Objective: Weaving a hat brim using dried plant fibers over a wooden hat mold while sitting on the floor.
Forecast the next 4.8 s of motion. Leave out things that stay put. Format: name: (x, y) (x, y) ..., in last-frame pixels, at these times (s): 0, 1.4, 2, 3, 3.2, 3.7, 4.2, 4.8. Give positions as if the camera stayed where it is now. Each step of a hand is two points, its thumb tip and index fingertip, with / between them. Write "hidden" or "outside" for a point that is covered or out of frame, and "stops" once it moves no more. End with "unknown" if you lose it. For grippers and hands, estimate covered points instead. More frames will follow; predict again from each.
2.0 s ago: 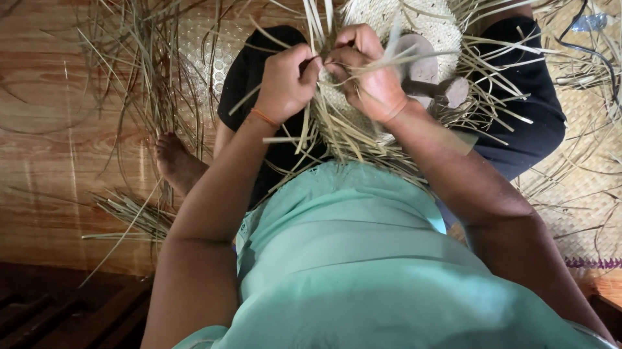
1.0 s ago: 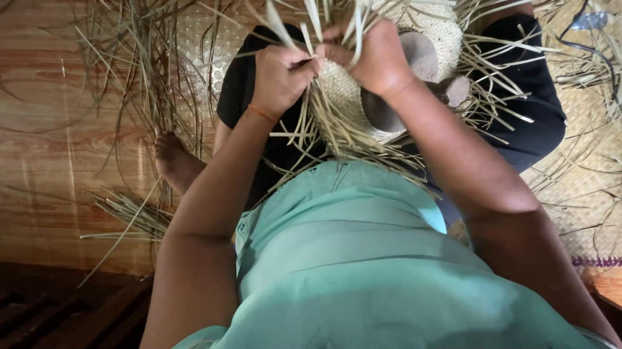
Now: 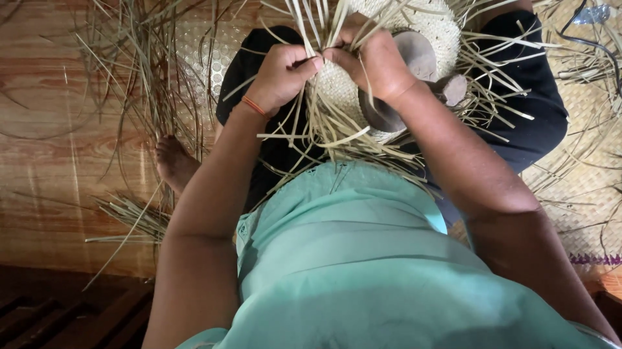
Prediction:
left hand: (319, 65)/(320, 72) (322, 65)/(313, 82) (326, 68)/(326, 70) (327, 70)/(320, 65) (328, 61)/(329, 57) (328, 65)/(328, 65) (330, 63)/(328, 69) (329, 68)/(329, 60)
right hand: (330, 55)/(331, 48) (336, 69)/(340, 61) (330, 67)/(331, 66) (327, 25)/(325, 17) (336, 63)/(333, 58) (348, 63)/(345, 59) (342, 62)/(343, 56) (333, 26)/(333, 24)

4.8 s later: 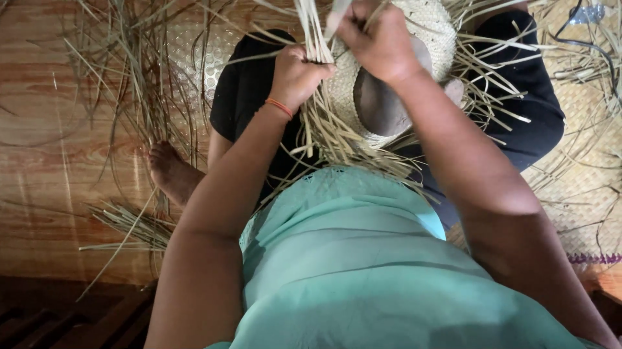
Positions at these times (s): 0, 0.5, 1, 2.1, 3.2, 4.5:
right hand: (333, 28)/(332, 27) (339, 45)/(334, 40) (343, 71)/(342, 60) (366, 58)/(363, 63) (354, 51)/(355, 50) (330, 44)/(330, 52)

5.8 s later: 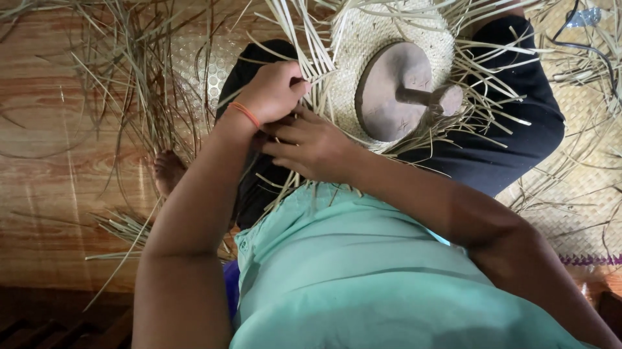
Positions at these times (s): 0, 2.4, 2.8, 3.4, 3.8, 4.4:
partly woven straw hat: (384, 70) (380, 70) (380, 67) (376, 67) (372, 64) (367, 65)
wooden hat mold with handle: (402, 92) (402, 92) (397, 79) (393, 75) (389, 70) (384, 70)
left hand: (303, 86)/(302, 85) (302, 77)/(302, 73) (295, 80)/(296, 76) (294, 87)/(295, 82) (288, 82)/(289, 82) (293, 79)/(292, 78)
right hand: (278, 160)/(263, 145) (499, 97)/(541, 79) (437, 73)/(444, 72) (429, 76)/(439, 70) (407, 60)/(414, 35) (312, 85)/(303, 74)

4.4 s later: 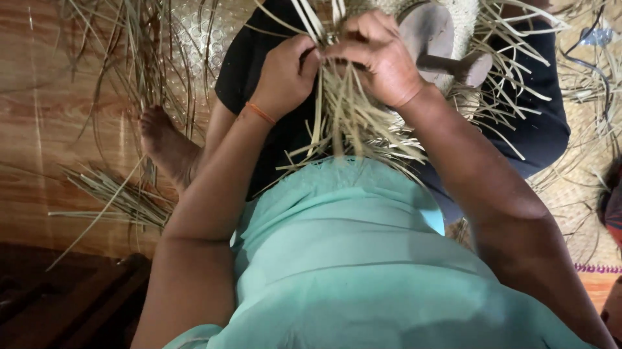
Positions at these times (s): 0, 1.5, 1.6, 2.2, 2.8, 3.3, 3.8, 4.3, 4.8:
partly woven straw hat: (398, 53) (380, 38) (378, 37) (385, 30) (392, 37) (394, 44) (395, 35) (394, 36) (389, 42)
left hand: (317, 56)/(316, 56) (315, 39)/(325, 53) (319, 45)/(324, 60) (323, 53)/(323, 51) (325, 49)/(318, 66) (328, 63)/(319, 60) (327, 49)/(311, 71) (326, 60)/(321, 57) (325, 51)/(309, 65)
right hand: (336, 67)/(330, 53) (317, 32)/(326, 24) (321, 36)/(326, 32) (319, 22)/(330, 10) (340, 60)/(329, 65) (325, 39)/(329, 28) (335, 42)/(339, 40) (316, 26)/(318, 16) (327, 60)/(330, 59)

